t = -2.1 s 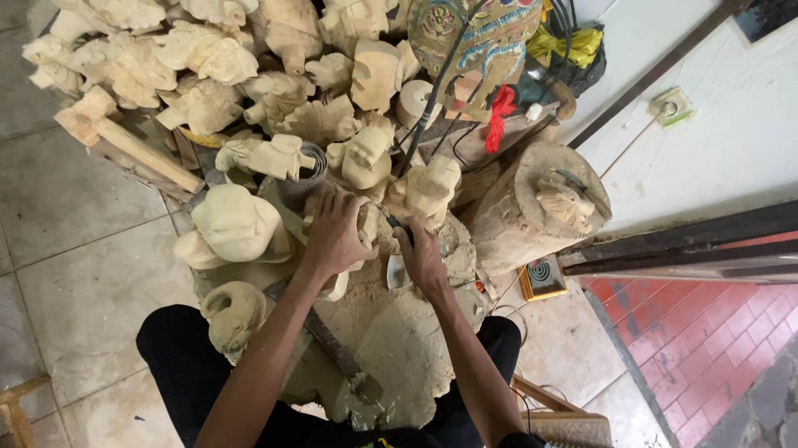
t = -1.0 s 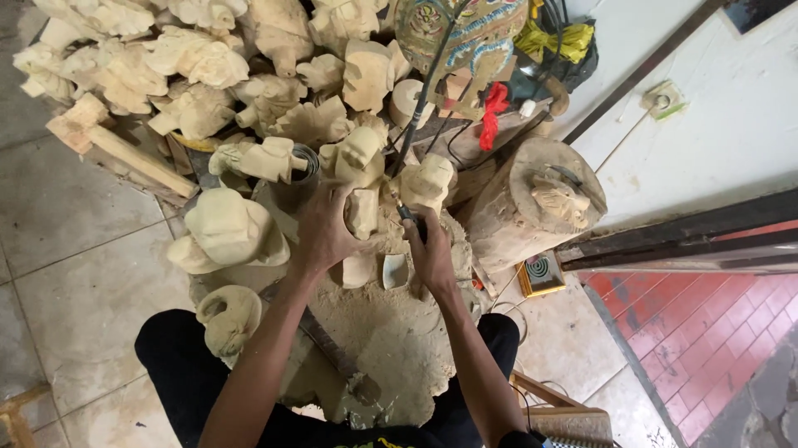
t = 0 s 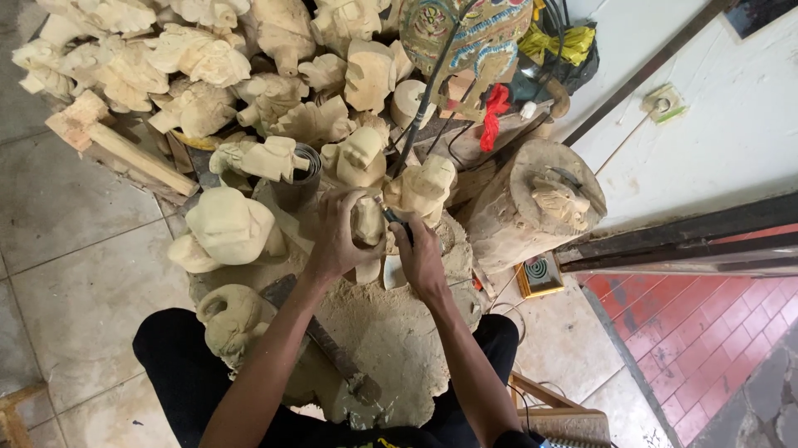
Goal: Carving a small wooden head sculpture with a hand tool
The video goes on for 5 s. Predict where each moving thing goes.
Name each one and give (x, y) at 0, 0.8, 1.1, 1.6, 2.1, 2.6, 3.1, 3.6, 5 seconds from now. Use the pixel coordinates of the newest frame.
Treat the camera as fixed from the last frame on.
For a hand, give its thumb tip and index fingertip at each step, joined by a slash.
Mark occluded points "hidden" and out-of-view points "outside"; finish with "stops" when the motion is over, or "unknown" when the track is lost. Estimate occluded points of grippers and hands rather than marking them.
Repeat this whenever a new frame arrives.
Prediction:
black corded rotary carving tool: (399, 223) (405, 228) (401, 223) (402, 227) (401, 225) (402, 227) (401, 224) (417, 222) (406, 225)
right hand: (392, 227)/(393, 230) (397, 227)/(396, 234) (393, 226)/(392, 233) (396, 229)/(398, 236) (394, 231)/(395, 234) (393, 229)/(397, 235) (394, 229)/(397, 233) (408, 225)/(406, 221) (397, 227)/(395, 226)

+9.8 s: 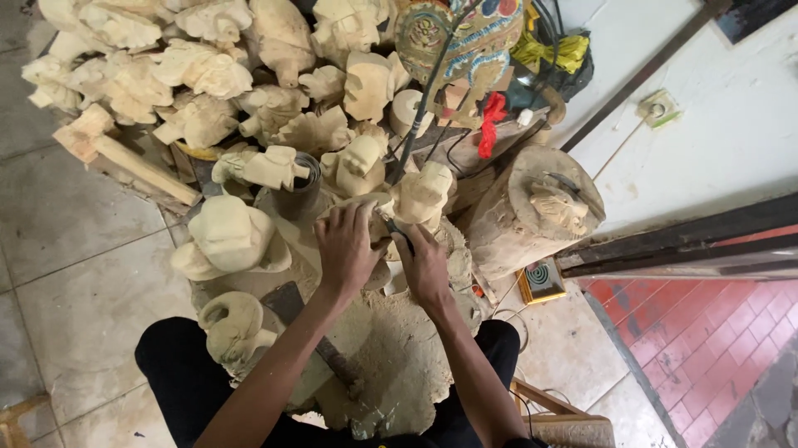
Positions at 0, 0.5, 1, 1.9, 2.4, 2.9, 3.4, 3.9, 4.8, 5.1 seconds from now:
black corded rotary carving tool: (399, 233) (408, 233) (412, 233) (414, 233) (408, 234) (410, 237) (416, 236) (415, 237) (402, 240) (405, 236)
left hand: (388, 242)/(373, 202) (389, 241)/(371, 202) (387, 245)/(370, 205) (386, 246)/(371, 205) (387, 248)/(372, 205) (385, 250)/(373, 207) (380, 251)/(371, 210) (387, 257)/(375, 213) stops
right hand: (388, 234)/(390, 231) (401, 232)/(402, 234) (402, 232)/(406, 228) (403, 231)/(406, 230) (399, 234)/(402, 231) (400, 236)/(401, 231) (408, 233)/(409, 232) (406, 237)/(408, 231) (393, 239)/(394, 237) (396, 235)/(399, 241)

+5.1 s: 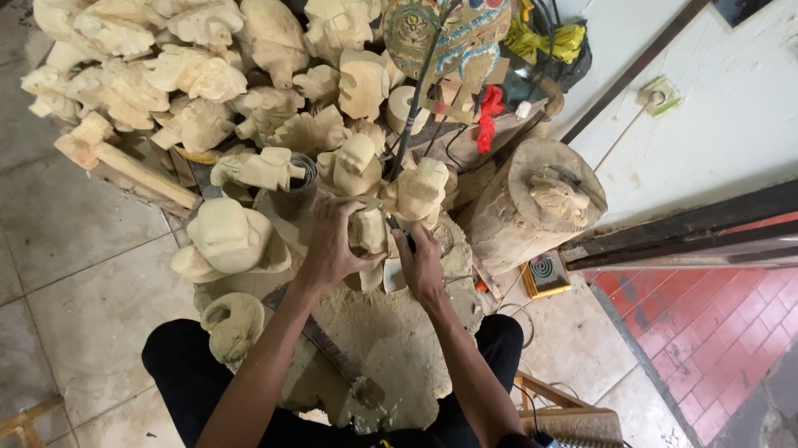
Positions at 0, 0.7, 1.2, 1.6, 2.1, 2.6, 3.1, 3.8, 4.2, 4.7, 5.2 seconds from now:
right hand: (393, 231)/(397, 237) (396, 230)/(399, 236) (398, 227)/(399, 218) (395, 225)/(396, 215) (397, 226)/(398, 214) (393, 229)/(394, 224) (395, 226)/(396, 223) (395, 230)/(396, 225) (394, 232)/(394, 222) (400, 225)/(404, 228) (395, 230)/(401, 231)

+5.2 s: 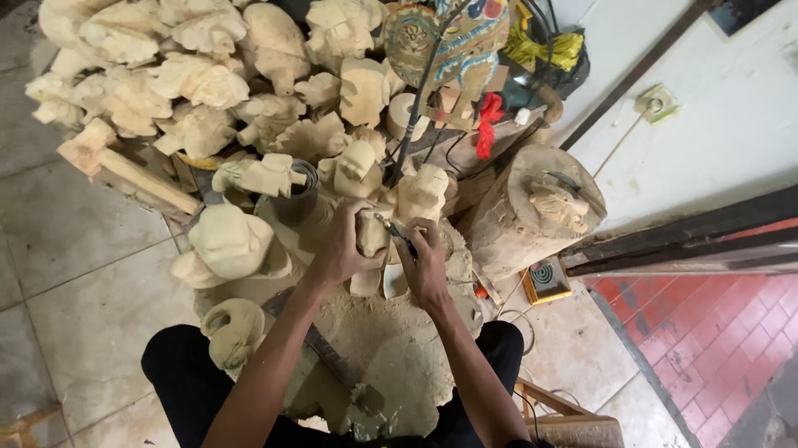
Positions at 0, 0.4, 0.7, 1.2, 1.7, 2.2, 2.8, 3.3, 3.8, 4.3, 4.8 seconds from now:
small pale wooden head carving: (372, 235) (374, 234) (366, 245) (359, 252) stops
left hand: (387, 251)/(370, 203) (383, 256)/(373, 202) (384, 262)/(380, 197) (372, 259)/(355, 211) (370, 255)/(351, 211) (373, 256)/(351, 211) (376, 255)/(350, 210) (375, 259)/(349, 212) (368, 258)/(349, 213) (375, 261)/(349, 212) (378, 261)/(359, 210)
right hand: (395, 236)/(401, 237) (406, 232)/(411, 226) (400, 236)/(399, 228) (391, 231)/(392, 226) (389, 229)/(390, 221) (382, 229)/(384, 225) (382, 236)/(385, 232) (388, 230)/(387, 221) stops

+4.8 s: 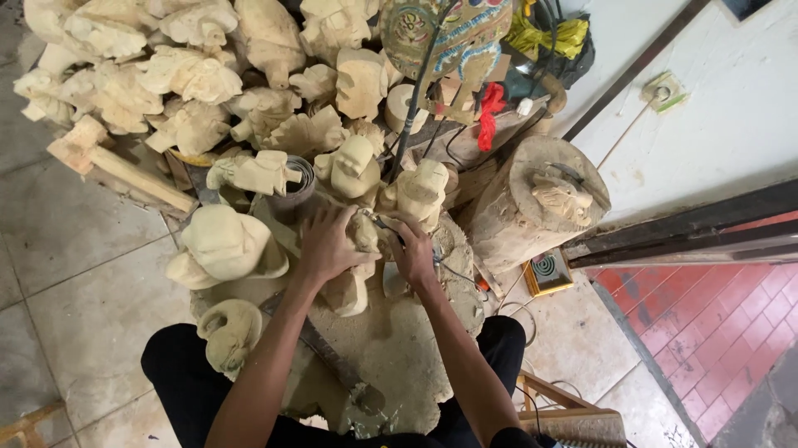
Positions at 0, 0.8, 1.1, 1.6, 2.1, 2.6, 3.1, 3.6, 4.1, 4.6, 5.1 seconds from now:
left hand: (377, 260)/(357, 208) (359, 258)/(345, 209) stops

